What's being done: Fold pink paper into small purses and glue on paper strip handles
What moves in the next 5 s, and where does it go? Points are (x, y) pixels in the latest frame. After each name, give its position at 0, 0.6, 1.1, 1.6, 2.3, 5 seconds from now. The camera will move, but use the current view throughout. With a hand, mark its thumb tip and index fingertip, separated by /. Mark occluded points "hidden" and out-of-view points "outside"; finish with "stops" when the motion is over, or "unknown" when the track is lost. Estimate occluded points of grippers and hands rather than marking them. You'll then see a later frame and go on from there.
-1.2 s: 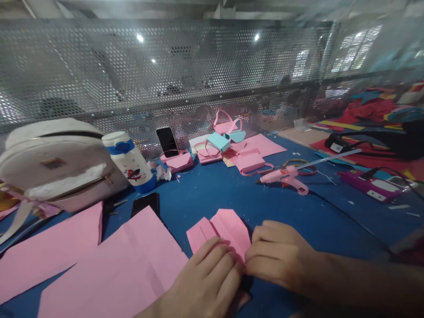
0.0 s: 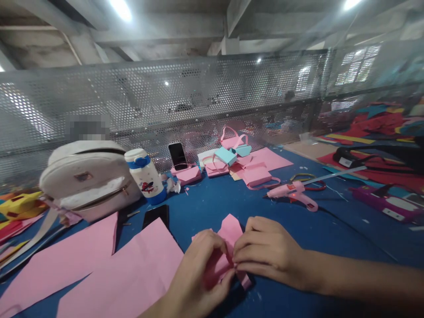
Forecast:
folded pink paper purse: (222, 246) (220, 240) (223, 230) (222, 236) (222, 236) (221, 242)
pink paper strip: (243, 277) (243, 267) hidden hidden hidden (246, 257)
left hand: (227, 262)/(230, 260) (231, 263)/(231, 260) (227, 250)/(232, 241) (235, 270)/(242, 255) (235, 265)/(240, 254) (238, 282)/(241, 259)
right hand: (237, 267)/(234, 265) (234, 255)/(233, 257) (239, 250)/(240, 251) (246, 260)/(258, 266) (241, 252)/(240, 253) unknown

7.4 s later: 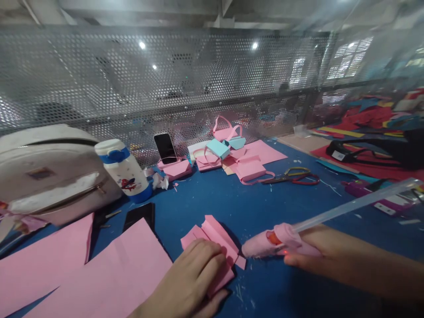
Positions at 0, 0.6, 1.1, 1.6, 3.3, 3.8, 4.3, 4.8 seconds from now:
pink hot glue gun: (278, 241) (274, 249) (278, 208) hidden (289, 194) stops
right hand: (282, 261)/(250, 240) (281, 268)/(256, 244) (281, 223)/(275, 228) unknown

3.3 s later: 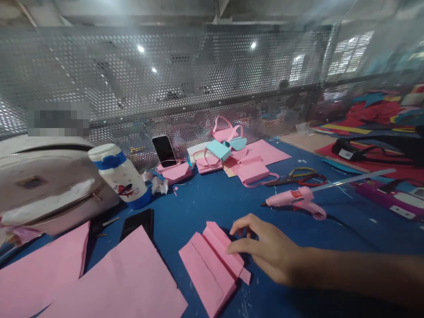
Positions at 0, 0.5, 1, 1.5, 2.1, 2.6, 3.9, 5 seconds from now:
folded pink paper purse: (212, 265) (213, 262) (216, 259) (215, 259) (208, 243) (211, 244) (222, 246) (227, 248)
pink paper strip: (245, 276) (245, 276) (245, 276) (245, 276) (239, 271) (236, 266) hidden hidden
right hand: (259, 250)/(230, 251) (245, 242)/(233, 251) (249, 241)/(239, 249) (252, 245)/(241, 252) (259, 281)/(259, 279) (251, 273)/(253, 271) (253, 250)/(255, 257) (252, 250)/(255, 256)

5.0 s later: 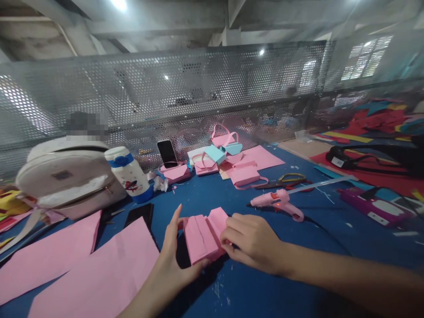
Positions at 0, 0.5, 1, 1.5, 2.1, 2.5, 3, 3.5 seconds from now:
folded pink paper purse: (206, 236) (202, 230) (203, 233) (202, 231) (203, 235) (200, 211) (200, 208) (200, 208)
pink paper strip: hidden hidden hidden hidden hidden (217, 225) (219, 214) (219, 214)
white tissue pack: (196, 154) (196, 154) (196, 154) (196, 154) (196, 154) (196, 154) (196, 154) (200, 142)
left hand: (204, 250)/(180, 207) (199, 243)/(176, 206) (200, 246)/(177, 206) (200, 246)/(173, 204) (200, 251)/(171, 208) (198, 225)/(175, 190) (199, 151)/(197, 144) (199, 134)/(195, 132)
right hand: (225, 239)/(227, 243) (222, 241)/(223, 240) (222, 241)/(224, 243) (222, 248)/(221, 242) (222, 243)/(224, 245) (222, 269)/(223, 265) (217, 290)/(225, 282) (213, 271)/(228, 270)

